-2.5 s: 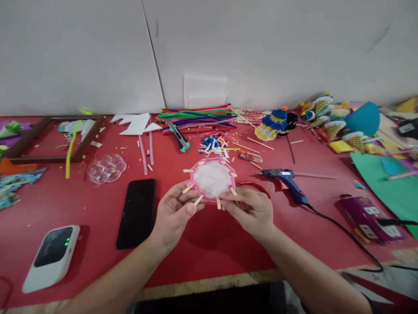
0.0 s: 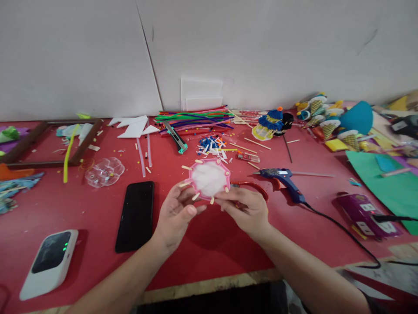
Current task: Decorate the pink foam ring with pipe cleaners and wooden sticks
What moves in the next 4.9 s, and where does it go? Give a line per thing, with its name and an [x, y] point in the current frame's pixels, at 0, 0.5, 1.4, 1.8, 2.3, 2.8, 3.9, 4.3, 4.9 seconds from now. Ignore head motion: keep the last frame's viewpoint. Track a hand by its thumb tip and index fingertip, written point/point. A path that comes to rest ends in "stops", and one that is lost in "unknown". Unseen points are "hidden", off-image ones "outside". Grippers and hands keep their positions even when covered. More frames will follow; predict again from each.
pink ring with white center and wooden sticks: [209, 179] [206, 183] [206, 182] [204, 191] [207, 190] [206, 191] [204, 191] [205, 189] [207, 182]
left hand: [197, 207]/[190, 190] [204, 207]/[196, 189] [209, 213]/[198, 188] [181, 182]/[185, 179] [192, 189]/[187, 181] [194, 189]/[188, 185] [192, 189]/[188, 185] [188, 188]/[185, 182] [209, 207]/[204, 202]
right hand: [219, 201]/[213, 199] [218, 205]/[210, 203] [217, 203]/[209, 201] [218, 216]/[216, 209] [221, 212]/[218, 207] [219, 212]/[216, 209] [215, 212]/[211, 210] [215, 211]/[213, 207] [214, 205]/[212, 201]

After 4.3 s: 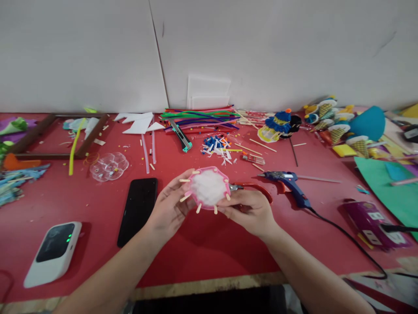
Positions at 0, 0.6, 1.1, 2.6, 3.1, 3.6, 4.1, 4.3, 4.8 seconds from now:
left hand: [192, 186]/[190, 180] [213, 206]/[208, 201] [213, 206]/[209, 197] [212, 204]/[209, 192] [213, 204]/[205, 194] [214, 204]/[207, 193] [214, 203]/[210, 191] stops

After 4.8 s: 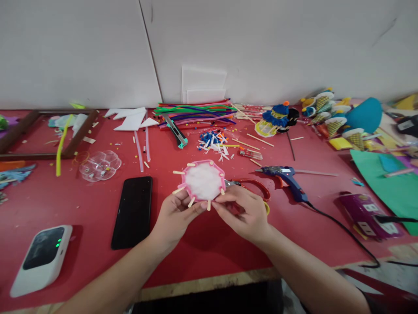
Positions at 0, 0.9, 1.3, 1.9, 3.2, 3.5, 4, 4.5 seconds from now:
pink ring with white center and wooden sticks: [204, 181] [202, 179] [202, 180] [203, 180] [199, 177] [200, 178] [207, 187] [213, 189]
blue hot glue gun: [286, 178] [286, 178] [286, 178] [286, 178] hidden [315, 178] [318, 274] [279, 231]
left hand: [212, 204]/[207, 191] [209, 201]/[203, 189] [211, 201]/[207, 190] [211, 202]/[206, 191] [207, 199]/[199, 190] [208, 199]/[202, 188] [208, 208]/[203, 203] [206, 209]/[202, 217]

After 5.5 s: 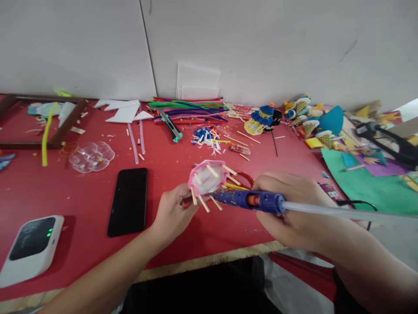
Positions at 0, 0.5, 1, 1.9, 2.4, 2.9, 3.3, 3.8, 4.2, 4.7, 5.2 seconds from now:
pink ring with white center and wooden sticks: [208, 179] [204, 175] [197, 169] [200, 171] [196, 168] [192, 166] [193, 165] [193, 166] [189, 163] [194, 168] [194, 168]
blue hot glue gun: [253, 201] [257, 203] [270, 208] [260, 203] [259, 203] [266, 191] [277, 164] [273, 167] stops
left hand: [205, 198]/[200, 204] [203, 194]/[202, 193] [202, 190]/[198, 179] [204, 196]/[202, 185] [203, 190]/[198, 181] [199, 186]/[187, 188] [198, 185]/[188, 191] [199, 186]/[188, 188] [198, 183]/[189, 183] [201, 187]/[196, 178] [199, 185]/[194, 180]
right hand: [263, 204]/[264, 208] [267, 205]/[255, 200] [267, 211]/[255, 198] [260, 208]/[250, 201] [259, 207]/[251, 201] [266, 195]/[258, 186] [276, 168]/[279, 176] [213, 189]/[214, 180] [206, 184]/[203, 185] stops

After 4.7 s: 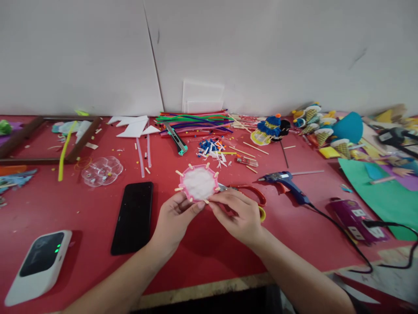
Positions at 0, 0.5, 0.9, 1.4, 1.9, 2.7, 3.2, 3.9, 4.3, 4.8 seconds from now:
pink ring with white center and wooden sticks: [199, 183] [199, 183] [199, 183] [199, 183] [199, 183] [201, 190] [202, 192] [202, 194] [195, 185] [195, 184]
left hand: [206, 204]/[201, 194] [204, 202]/[199, 196] [205, 204]/[200, 196] [206, 202]/[202, 197] [195, 200]/[195, 210] [185, 205]/[190, 215] [185, 206]/[194, 208] [185, 208]/[196, 210] [181, 202]/[191, 200] [183, 204]/[193, 200]
right hand: [214, 205]/[206, 202] [213, 204]/[205, 202] [213, 203]/[206, 201] [213, 202]/[207, 200] [217, 199]/[213, 198] [213, 200]/[214, 204] [214, 202]/[208, 205] [214, 214]/[206, 196] [214, 212]/[216, 190] [221, 206]/[211, 202]

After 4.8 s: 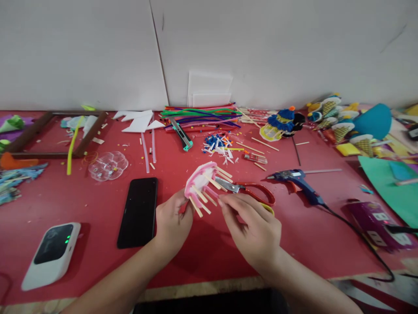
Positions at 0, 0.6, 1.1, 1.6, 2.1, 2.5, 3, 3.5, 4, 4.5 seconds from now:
pink ring with white center and wooden sticks: [201, 181] [194, 175] [197, 177] [198, 177] [195, 175] [199, 177] [200, 179] [203, 179] [203, 179] [207, 181]
left hand: [188, 200]/[198, 197] [199, 195]/[198, 195] [206, 198]/[202, 193] [207, 197]/[202, 194] [204, 194]/[197, 192] [208, 198]/[203, 195] [207, 197]/[203, 191] [209, 198]/[203, 194] [210, 199]/[206, 192] [210, 197]/[207, 193]
right hand: [228, 204]/[217, 199] [215, 211]/[204, 209] [213, 210]/[204, 197] [214, 208]/[203, 196] [217, 202]/[204, 194] [217, 207]/[203, 196] [219, 202]/[202, 198] [212, 204]/[207, 201] stops

